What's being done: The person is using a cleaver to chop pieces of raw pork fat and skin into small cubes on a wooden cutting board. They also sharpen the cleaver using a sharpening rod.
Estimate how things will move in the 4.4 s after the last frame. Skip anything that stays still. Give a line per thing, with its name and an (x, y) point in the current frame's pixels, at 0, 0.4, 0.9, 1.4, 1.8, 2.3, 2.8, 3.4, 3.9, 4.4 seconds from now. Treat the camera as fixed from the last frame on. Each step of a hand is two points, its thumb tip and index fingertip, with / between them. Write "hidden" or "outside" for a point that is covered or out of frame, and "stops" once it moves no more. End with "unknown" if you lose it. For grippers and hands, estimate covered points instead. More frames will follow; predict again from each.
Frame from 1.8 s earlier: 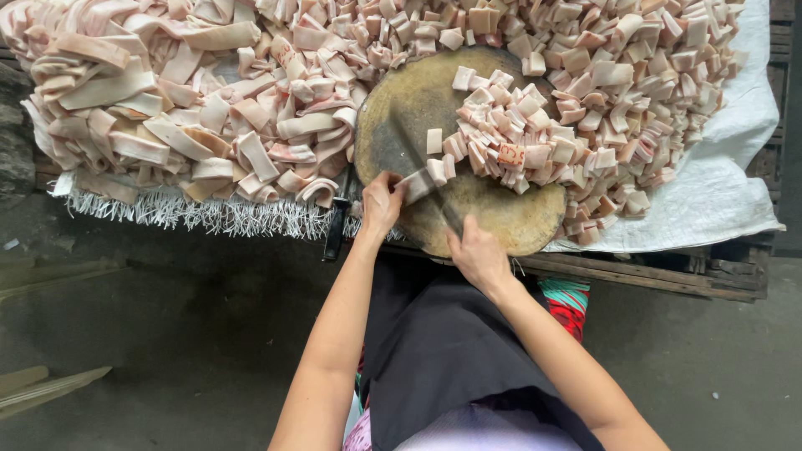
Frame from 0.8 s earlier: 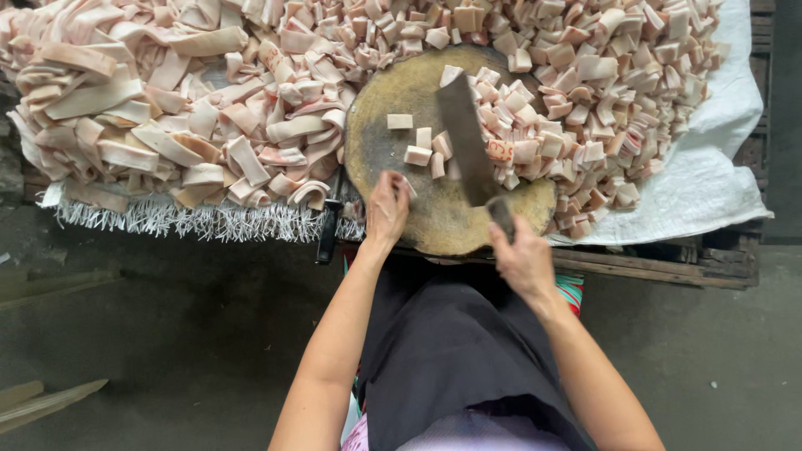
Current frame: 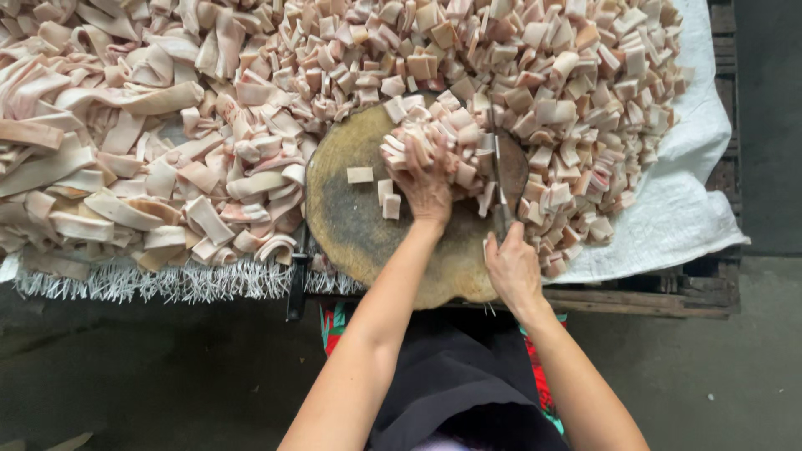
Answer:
steel cleaver: (497, 175) (457, 167) (474, 202) (481, 138) (552, 138) (471, 220) (459, 214) (467, 214) (612, 152) (572, 170)
sharpening rod with black handle: (302, 254) (302, 254) (302, 254) (302, 254) (305, 242) (309, 229) (292, 238) (286, 309) (433, 229) (431, 235)
heap of chopped pork cubes: (441, 148) (412, 79) (400, 87) (434, 67) (445, 87) hidden hidden hidden hidden hidden
left hand: (448, 160)/(442, 136) (403, 70)/(393, 38) (381, 175)/(338, 130) (455, 134)/(421, 81) (418, 71)/(417, 50) (312, 248)/(295, 232) (291, 256)/(281, 246) (281, 418)/(279, 401) (369, 330)/(359, 306) (371, 335)/(364, 315)
right hand: (491, 235)/(510, 235) (456, 203)/(474, 203) (501, 269)/(510, 255) (514, 194)/(529, 192) (544, 219)/(544, 228) (484, 284)/(500, 269) (473, 274)/(493, 263) (481, 266)/(505, 252) (559, 239)/(591, 212) (546, 246)/(568, 223)

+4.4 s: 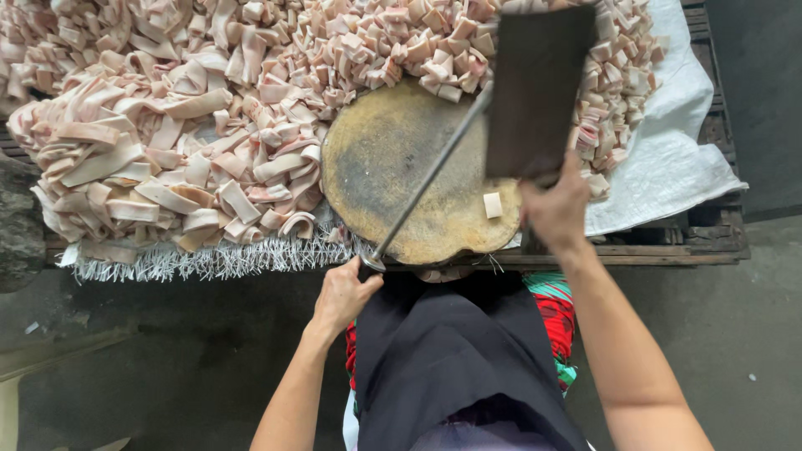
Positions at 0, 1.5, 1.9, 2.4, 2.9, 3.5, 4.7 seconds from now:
steel cleaver: (536, 113) (525, 132) (459, 243) (454, 258) (460, 251) (498, 184) (551, 156)
sharpening rod with black handle: (425, 184) (416, 170) (384, 144) (406, 153) (411, 155) (423, 130) (451, 198)
left hand: (378, 278)/(372, 264) (375, 275)/(370, 264) (369, 249)/(352, 241) (366, 247)/(338, 246) (366, 249)/(338, 244) (375, 227)/(347, 227) (388, 284)/(364, 276)
right hand: (522, 181)/(540, 162) (526, 203)/(543, 166) (501, 269)/(502, 241) (496, 298)/(485, 265) (499, 293)/(486, 257) (515, 233)/(513, 205) (537, 206)/(539, 189)

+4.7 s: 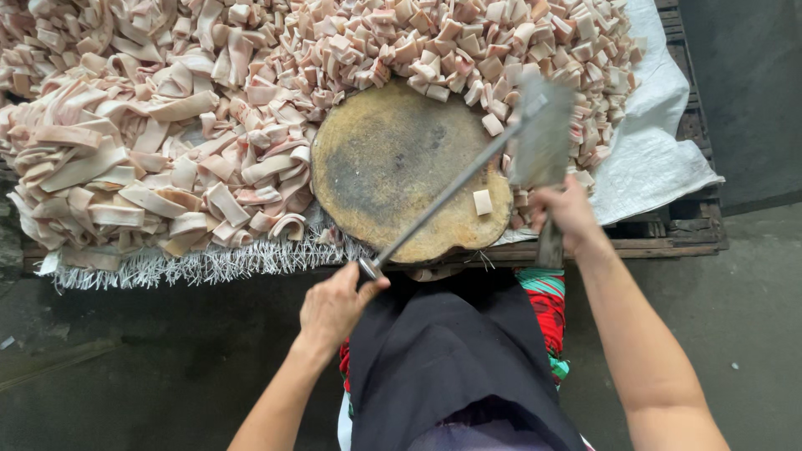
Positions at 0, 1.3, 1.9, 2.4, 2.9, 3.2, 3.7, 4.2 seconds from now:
steel cleaver: (544, 153) (483, 184) (456, 229) (459, 216) (460, 187) (525, 141) (518, 164) (489, 205)
sharpening rod with black handle: (447, 194) (428, 186) (427, 190) (425, 184) (422, 184) (414, 166) (441, 182) (417, 173)
left hand: (385, 282)/(361, 275) (388, 272)/(368, 276) (385, 274)/(369, 281) (386, 266)/(364, 280) (381, 262)/(357, 275) (365, 268)/(338, 272) (378, 280)/(347, 280) (365, 273)/(339, 272)
right hand: (531, 202)/(533, 186) (500, 238)/(513, 220) (497, 262)/(503, 242) (494, 258)/(494, 231) (490, 236)/(499, 201) (518, 196)/(528, 182) (520, 214)/(523, 193) (508, 249)/(502, 222)

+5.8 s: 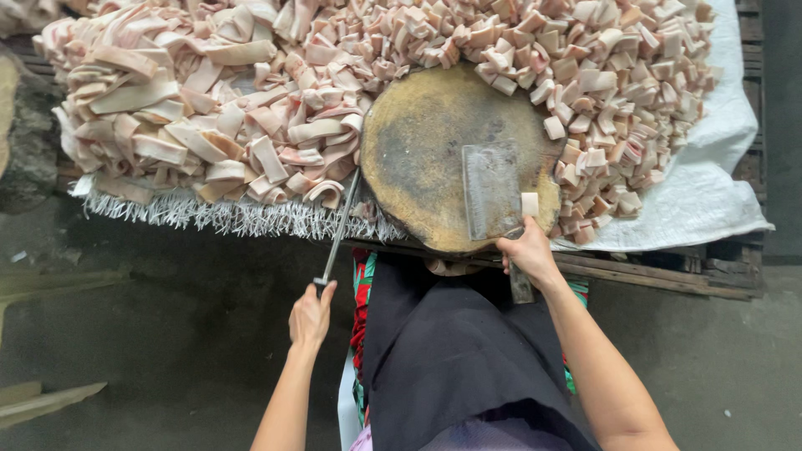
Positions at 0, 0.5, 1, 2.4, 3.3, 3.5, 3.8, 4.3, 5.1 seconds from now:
steel cleaver: (497, 207) (505, 210) (606, 193) (523, 178) (544, 146) (529, 124) (521, 148) (491, 158) (510, 120)
sharpening rod with black handle: (341, 229) (355, 195) (342, 212) stops
long pale pork skin strip: hidden hidden hidden (395, 110) (463, 172) (460, 174) (453, 173) stops
left hand: (331, 283)/(318, 295) (373, 208)/(359, 194) (529, 213)/(534, 202) (392, 106)/(396, 107) (412, 183)/(409, 177) (410, 184)/(407, 178) (410, 187)/(407, 181) (411, 192)/(408, 186) (425, 187)/(423, 182)
right hand: (499, 242)/(508, 221) (511, 261)/(516, 246) (597, 260)/(612, 253) (531, 237)/(543, 226) (547, 213)/(563, 205) (529, 194)/(546, 191) (529, 198)/(546, 198) (502, 204)/(521, 203) (519, 183)/(533, 189)

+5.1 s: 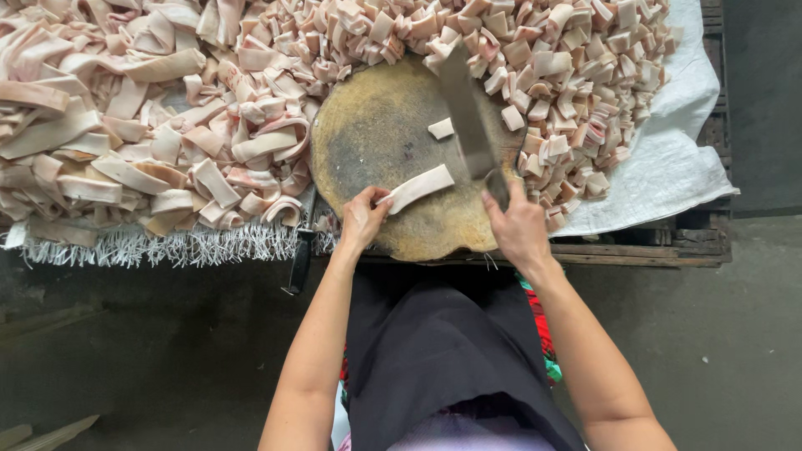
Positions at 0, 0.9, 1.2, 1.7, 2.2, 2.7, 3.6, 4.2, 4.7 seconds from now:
steel cleaver: (471, 125) (438, 159) (475, 105) (440, 138) (419, 158) (420, 199) (492, 155) (471, 120) (477, 109)
long pale pork skin strip: (415, 189) (421, 183) (422, 180) (416, 185) (409, 188) (415, 162) hidden hidden hidden
small cluster of pork cubes: hidden (452, 139) (452, 139) (452, 139) (452, 139) (452, 139) (510, 121) (504, 120) hidden
pink-streaked pork skin strip: hidden (299, 138) (299, 138) (299, 138) (299, 138) (295, 134) (438, 151) (425, 178) (416, 182)
left hand: (390, 200)/(388, 193) (403, 189)/(398, 184) (407, 185)/(404, 180) (404, 184)/(404, 181) (403, 188)/(400, 183) (300, 158)/(296, 141) (419, 170)/(417, 169) (392, 188)/(384, 184) (394, 190)/(386, 185)
right hand: (486, 194)/(502, 197) (455, 212)/(476, 207) (479, 193)/(495, 189) (460, 203)/(477, 203) (445, 214)/(462, 214) (450, 248)/(466, 243) (499, 210)/(516, 211) (481, 196)/(499, 190) (489, 193)/(505, 187)

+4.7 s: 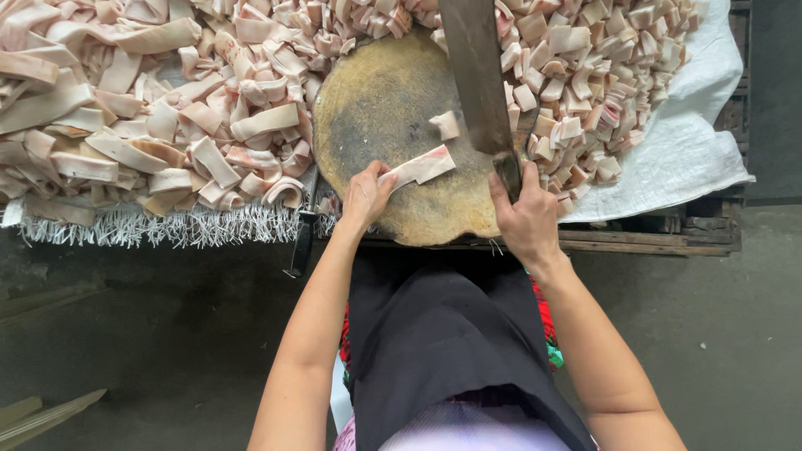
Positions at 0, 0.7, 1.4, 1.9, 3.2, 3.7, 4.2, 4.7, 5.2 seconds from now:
steel cleaver: (484, 94) (439, 97) (486, 89) (465, 94) (425, 109) (461, 153) (485, 145) (469, 108) (458, 126)
pink-streaked pork skin strip: (417, 169) (414, 166) (424, 167) (415, 169) (398, 177) hidden hidden hidden hidden
cream pork skin strip: (264, 121) (264, 121) (264, 121) (264, 121) (264, 121) (258, 122) (334, 126) (422, 155) (414, 165)
left hand: (395, 177)/(386, 172) (393, 177)/(386, 173) (412, 171)/(403, 158) (399, 175)/(393, 170) (357, 165)/(352, 155) (255, 139)/(246, 113) (333, 136)/(339, 139) (393, 162)/(389, 159) (394, 168)/(389, 164)
right hand: (493, 182)/(510, 177) (458, 185)/(477, 175) (489, 181)/(505, 178) (480, 180)/(499, 179) (447, 192)/(463, 186) (479, 213)/(498, 213) (497, 207)/(514, 209) (485, 189)/(502, 189) (477, 187)/(495, 188)

